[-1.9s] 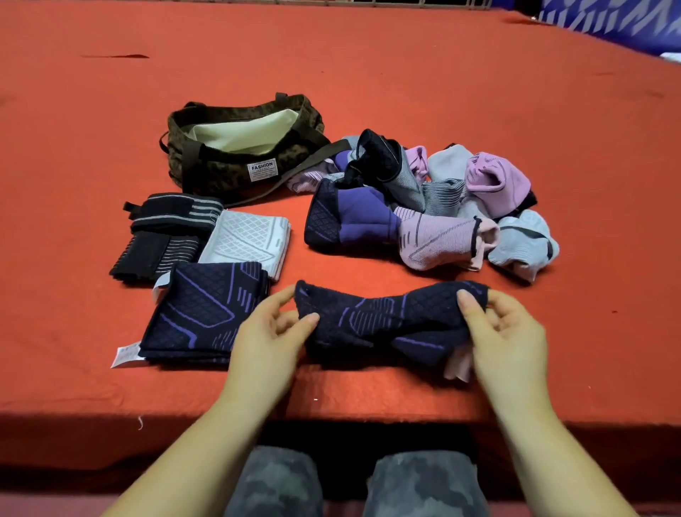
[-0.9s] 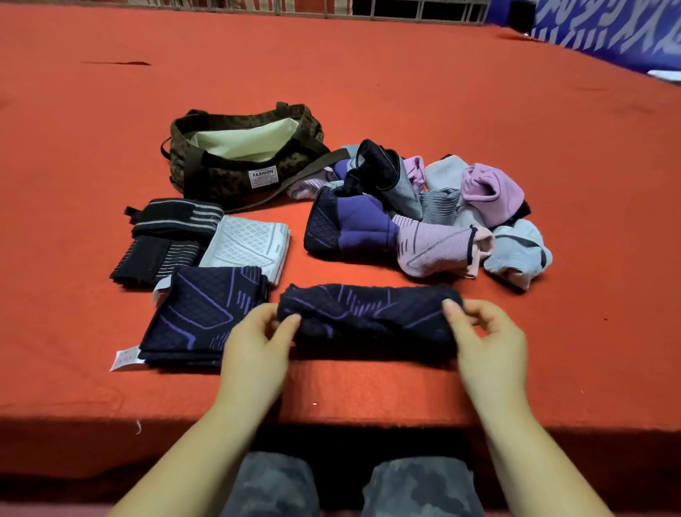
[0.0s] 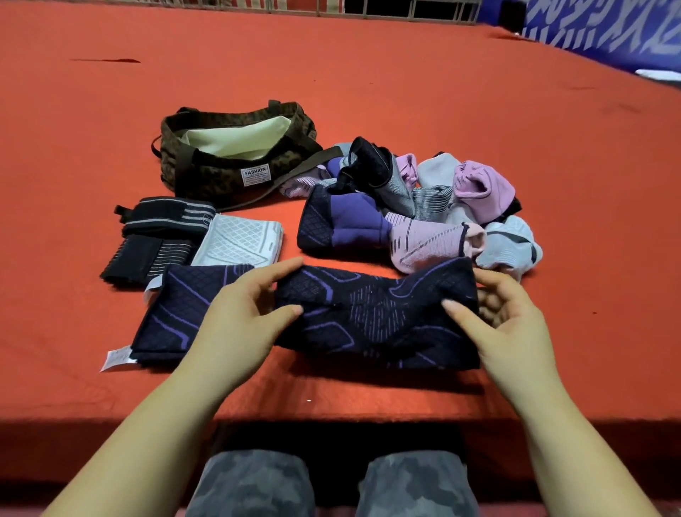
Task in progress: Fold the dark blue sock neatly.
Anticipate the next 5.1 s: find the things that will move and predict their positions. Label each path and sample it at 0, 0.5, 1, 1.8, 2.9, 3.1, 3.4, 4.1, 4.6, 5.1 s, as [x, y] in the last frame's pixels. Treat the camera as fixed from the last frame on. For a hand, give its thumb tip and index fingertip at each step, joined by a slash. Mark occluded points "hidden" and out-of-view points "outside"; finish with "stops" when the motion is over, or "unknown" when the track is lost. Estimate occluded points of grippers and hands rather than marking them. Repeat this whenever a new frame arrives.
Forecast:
dark blue sock with purple pattern: [376, 314] [370, 326] [376, 342] [368, 337] [430, 341] [432, 342] [371, 324] [206, 204] [205, 217] [200, 220]
left hand: [300, 305]/[310, 255] [288, 287]/[291, 289] [309, 284]/[307, 271] [319, 362]/[275, 302] [441, 371]/[436, 316] [426, 347]/[425, 315] [381, 284]/[384, 308] [224, 215]/[228, 205] [214, 237]/[222, 208] [223, 253]/[222, 213]
right hand: [443, 306]/[463, 271] [445, 303]/[454, 302] [445, 292]/[449, 279] [346, 343]/[344, 323] [445, 350]/[454, 338] [431, 345]/[426, 331] [387, 307]/[370, 298] [270, 232]/[286, 188] [244, 245]/[259, 212] [245, 251]/[255, 217]

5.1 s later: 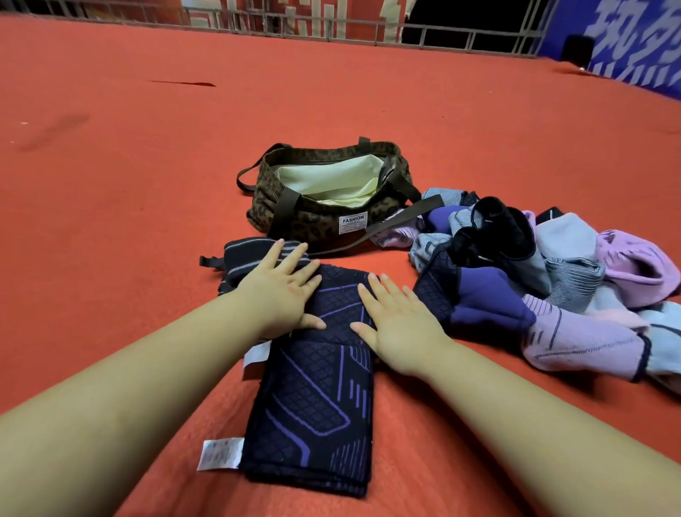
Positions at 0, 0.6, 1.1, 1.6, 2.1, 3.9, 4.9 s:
dark blue sock with purple pattern: [335, 302] [364, 316] stops
dark blue sock with purple lining: [476, 298] [476, 298] [474, 306] [542, 368] [569, 408] [548, 388] [563, 458]
left hand: [327, 320]/[322, 267] [393, 282]/[394, 250] [462, 296]/[443, 289] [489, 296]/[491, 295] [503, 336]/[516, 366] [383, 303]/[399, 308] [574, 417]/[569, 415]
right hand: [351, 319]/[359, 277] [397, 293]/[395, 258] [479, 302]/[504, 246] [528, 337]/[535, 339] [565, 360]/[557, 355] outside [644, 436]/[613, 432]

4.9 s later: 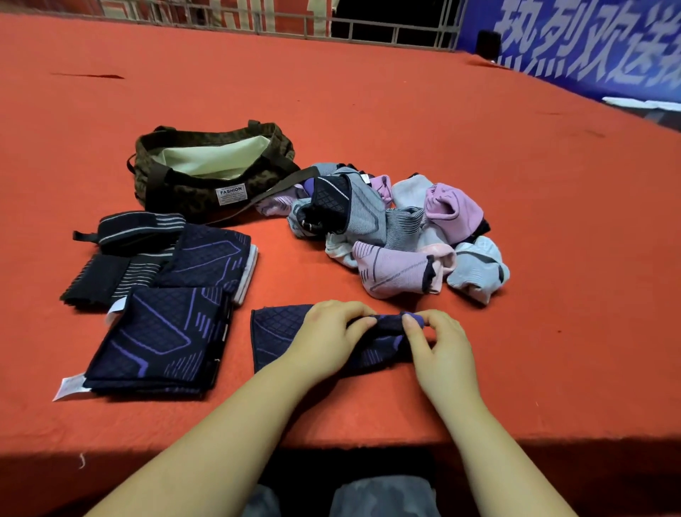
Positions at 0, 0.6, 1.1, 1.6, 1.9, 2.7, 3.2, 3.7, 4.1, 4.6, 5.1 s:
dark blue sock with purple lining: [356, 343] [374, 348] [371, 350] [362, 372] [365, 372] [347, 380] [357, 367] [363, 367] [361, 369] [371, 380] [400, 367]
left hand: [374, 316]/[378, 319] [383, 305]/[398, 307] [375, 313]/[391, 316] [283, 336]/[261, 320] [292, 323]/[286, 334] [269, 403]/[282, 404] [367, 324]/[366, 318] [362, 322]/[364, 319] [294, 363]/[270, 321] [302, 347]/[323, 328] [395, 366]/[393, 324]
right hand: [407, 317]/[405, 325] [402, 310]/[419, 277] [450, 296]/[439, 312] [443, 335]/[461, 321] [435, 334]/[454, 331] [440, 413]/[432, 402] [408, 329]/[401, 321] [456, 318]/[460, 325] [308, 365]/[302, 337] [284, 341]/[287, 331] [408, 346]/[406, 341]

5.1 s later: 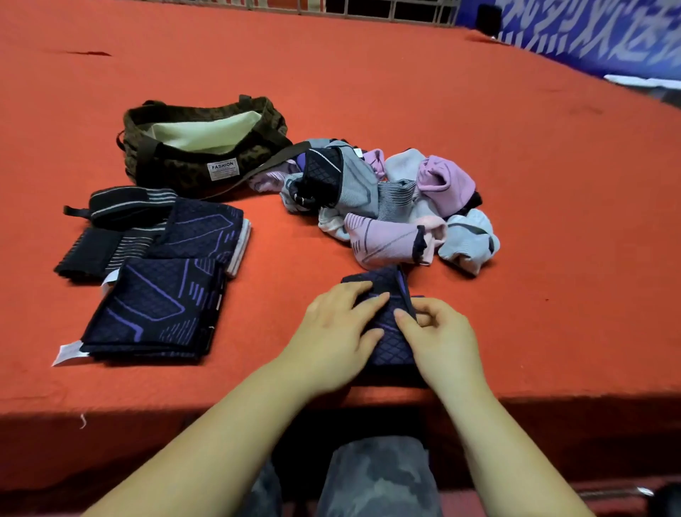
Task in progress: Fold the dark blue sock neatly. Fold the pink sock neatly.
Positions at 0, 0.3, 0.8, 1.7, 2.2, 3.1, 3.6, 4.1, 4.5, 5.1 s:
dark blue sock with purple lining: [385, 325] [404, 333] [391, 317] [198, 222] [186, 217] [198, 223] stops
pink and black patterned sock: [384, 242] [384, 242] [384, 242] [384, 242] [384, 242] [384, 242] [385, 241] [366, 294] [365, 299] [345, 293]
left hand: [383, 328]/[382, 291] [411, 348]/[408, 304] [372, 277]/[391, 297] [190, 208]/[185, 221] [177, 212]/[168, 195] [230, 218]/[240, 186] [368, 243]/[360, 228] [346, 261]/[336, 253] [378, 311]/[355, 269] [353, 270]/[352, 304]
right hand: [396, 311]/[394, 306] [421, 328]/[431, 319] [391, 296]/[381, 294] [242, 231]/[234, 224] [218, 218]/[239, 189] [237, 237]/[250, 214] [388, 262]/[407, 242] [389, 255]/[377, 267] [389, 257]/[359, 261] [355, 268]/[347, 289]

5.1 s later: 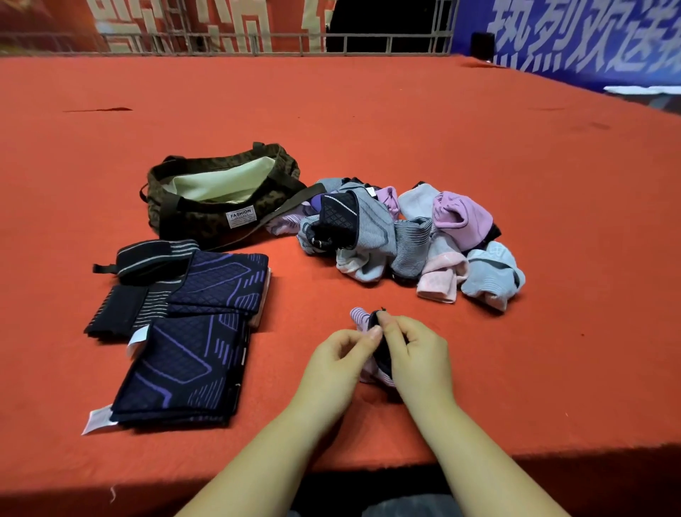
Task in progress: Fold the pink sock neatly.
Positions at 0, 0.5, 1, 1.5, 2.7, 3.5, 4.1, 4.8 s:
pink and black patterned sock: [373, 346] [373, 354] [367, 360] [371, 358] [397, 383] [392, 375] [405, 376] [403, 379]
left hand: [381, 323]/[381, 356] [374, 323]/[373, 355] [343, 338]/[359, 344] [348, 341]/[342, 358] [317, 314]/[313, 338] [320, 350]/[314, 370] [325, 374]/[333, 361] [336, 338]/[325, 343]
right hand: [381, 316]/[374, 339] [374, 302]/[359, 334] [367, 318]/[377, 329] [358, 364]/[367, 356] [477, 324]/[467, 324] [444, 342]/[464, 308] [364, 397]/[357, 371] [354, 368]/[343, 351]

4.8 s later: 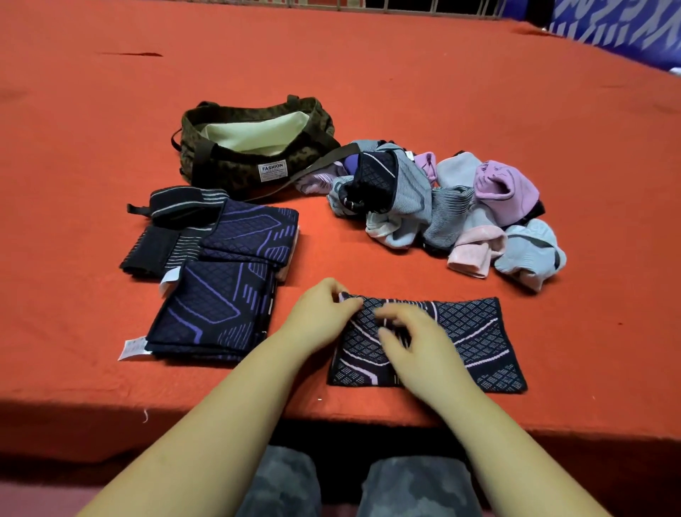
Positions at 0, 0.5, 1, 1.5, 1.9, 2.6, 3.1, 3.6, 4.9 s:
pink and black patterned sock: [428, 344] [422, 337] [423, 339] [405, 342] [418, 343] [459, 339] [464, 342] [414, 317] [219, 306]
left hand: [361, 298]/[350, 302] [321, 273]/[319, 268] [356, 314]/[364, 275] [321, 351]/[311, 291] [341, 355]/[358, 345] [470, 346]/[463, 299] [484, 362]/[464, 312] [409, 318]/[420, 318] [187, 308]/[204, 288]
right hand: [379, 329]/[369, 312] [379, 280]/[381, 294] [371, 334]/[361, 305] [401, 344]/[396, 318] [334, 329]/[330, 324] [478, 333]/[477, 328] [473, 337]/[469, 330] [437, 307]/[412, 293] [233, 306]/[239, 285]

